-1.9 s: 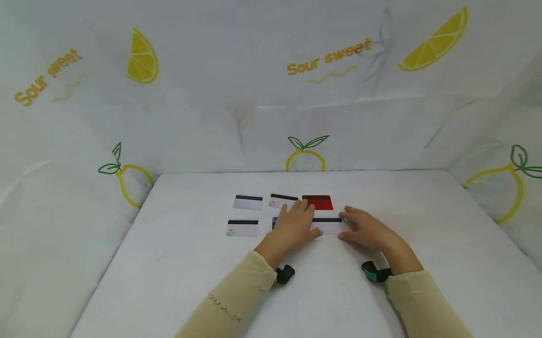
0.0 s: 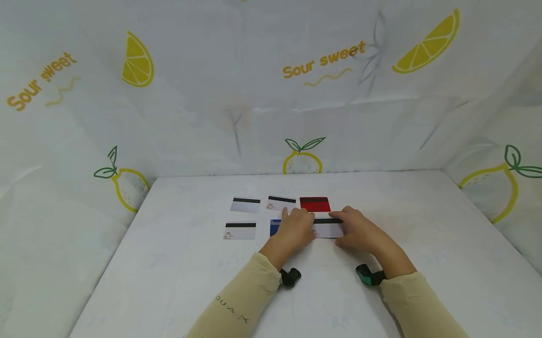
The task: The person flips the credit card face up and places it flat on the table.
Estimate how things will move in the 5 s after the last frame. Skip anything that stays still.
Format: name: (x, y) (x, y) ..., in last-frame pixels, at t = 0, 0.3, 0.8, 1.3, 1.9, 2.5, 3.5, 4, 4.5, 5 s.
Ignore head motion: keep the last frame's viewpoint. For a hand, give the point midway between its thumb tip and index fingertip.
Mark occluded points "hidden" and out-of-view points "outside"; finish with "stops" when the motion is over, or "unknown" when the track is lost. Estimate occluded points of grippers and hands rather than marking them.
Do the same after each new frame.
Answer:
pale pink illustrated card: (328, 228) (331, 223) (332, 223) (333, 223) (328, 216) (330, 214) (329, 228) stops
left hand: (321, 229) (323, 226) (324, 224) (329, 224) (330, 223) (328, 223) (324, 231) (316, 227) (278, 228) (279, 229)
right hand: (339, 230) (344, 224) (345, 223) (334, 223) (335, 216) (340, 208) (342, 231) stops

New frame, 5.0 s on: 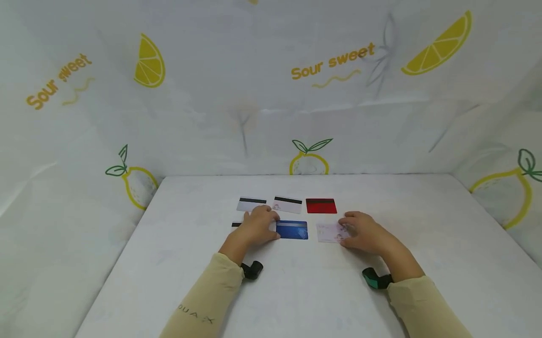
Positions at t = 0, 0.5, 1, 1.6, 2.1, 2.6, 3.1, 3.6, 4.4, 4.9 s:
blue VIP card: (292, 229) (291, 227) (290, 228) (295, 221) (297, 223) (299, 219) (290, 215) (292, 216) (288, 227) (289, 231)
left hand: (285, 229) (285, 229) (284, 228) (288, 223) (293, 224) (294, 222) (296, 228) (294, 227) (284, 229) (284, 232)
right hand: (345, 234) (308, 227) (305, 229) (308, 223) (296, 225) (298, 221) (295, 215) (299, 210) (304, 229) (305, 234)

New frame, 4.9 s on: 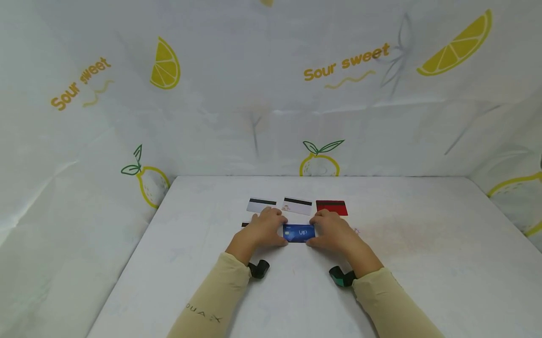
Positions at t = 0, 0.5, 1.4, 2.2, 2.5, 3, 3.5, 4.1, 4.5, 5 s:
pale pink illustrated card: (257, 231) (257, 231) (256, 231) (255, 230) (255, 231) (259, 226) (261, 226) (263, 226) (255, 220) (257, 224)
left hand: (294, 233) (271, 227) (251, 230) (252, 228) (252, 230) (252, 227) (254, 227) (261, 228) (261, 232) (250, 228)
right hand: (315, 236) (315, 235) (282, 230) (270, 232) (270, 232) (275, 226) (277, 227) (263, 226) (260, 218) (271, 226)

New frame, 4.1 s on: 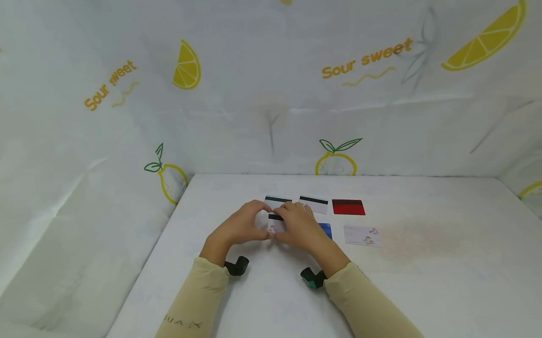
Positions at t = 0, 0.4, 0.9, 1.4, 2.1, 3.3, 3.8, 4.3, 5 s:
pale pink illustrated card: (279, 223) (271, 218) (273, 222) (272, 232) stops
left hand: (277, 226) (277, 229) (267, 226) (266, 234) (269, 212) (272, 212) stops
right hand: (279, 224) (277, 216) (287, 224) (289, 237) (289, 237) (295, 207) stops

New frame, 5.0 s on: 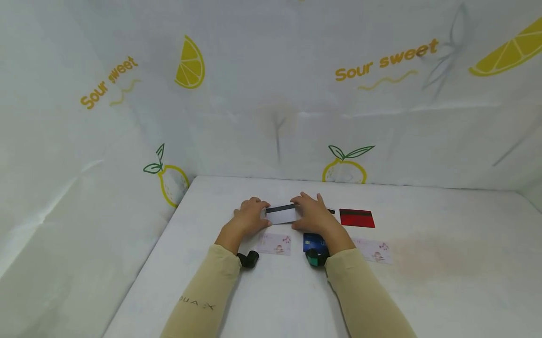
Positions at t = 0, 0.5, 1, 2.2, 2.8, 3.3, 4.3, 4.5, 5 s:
right hand: (297, 215) (299, 212) (286, 209) (293, 202) (296, 219) (295, 221) (334, 218) stops

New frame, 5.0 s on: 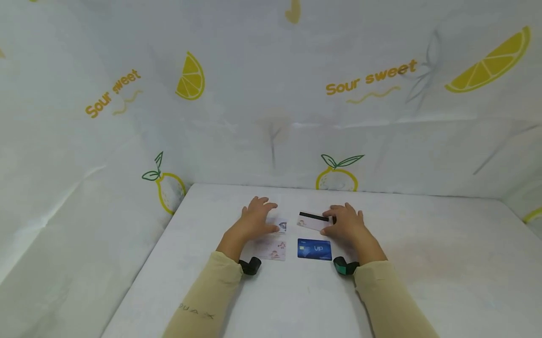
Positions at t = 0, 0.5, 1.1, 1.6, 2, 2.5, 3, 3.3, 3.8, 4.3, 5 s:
left hand: (284, 218) (302, 222) (305, 220) (311, 220) (311, 220) (309, 221) (305, 222) (304, 222) (301, 226) (302, 228) (302, 232)
right hand: (330, 224) (330, 226) (325, 223) (312, 222) (314, 216) (318, 208) (323, 222) (324, 225) (324, 228) stops

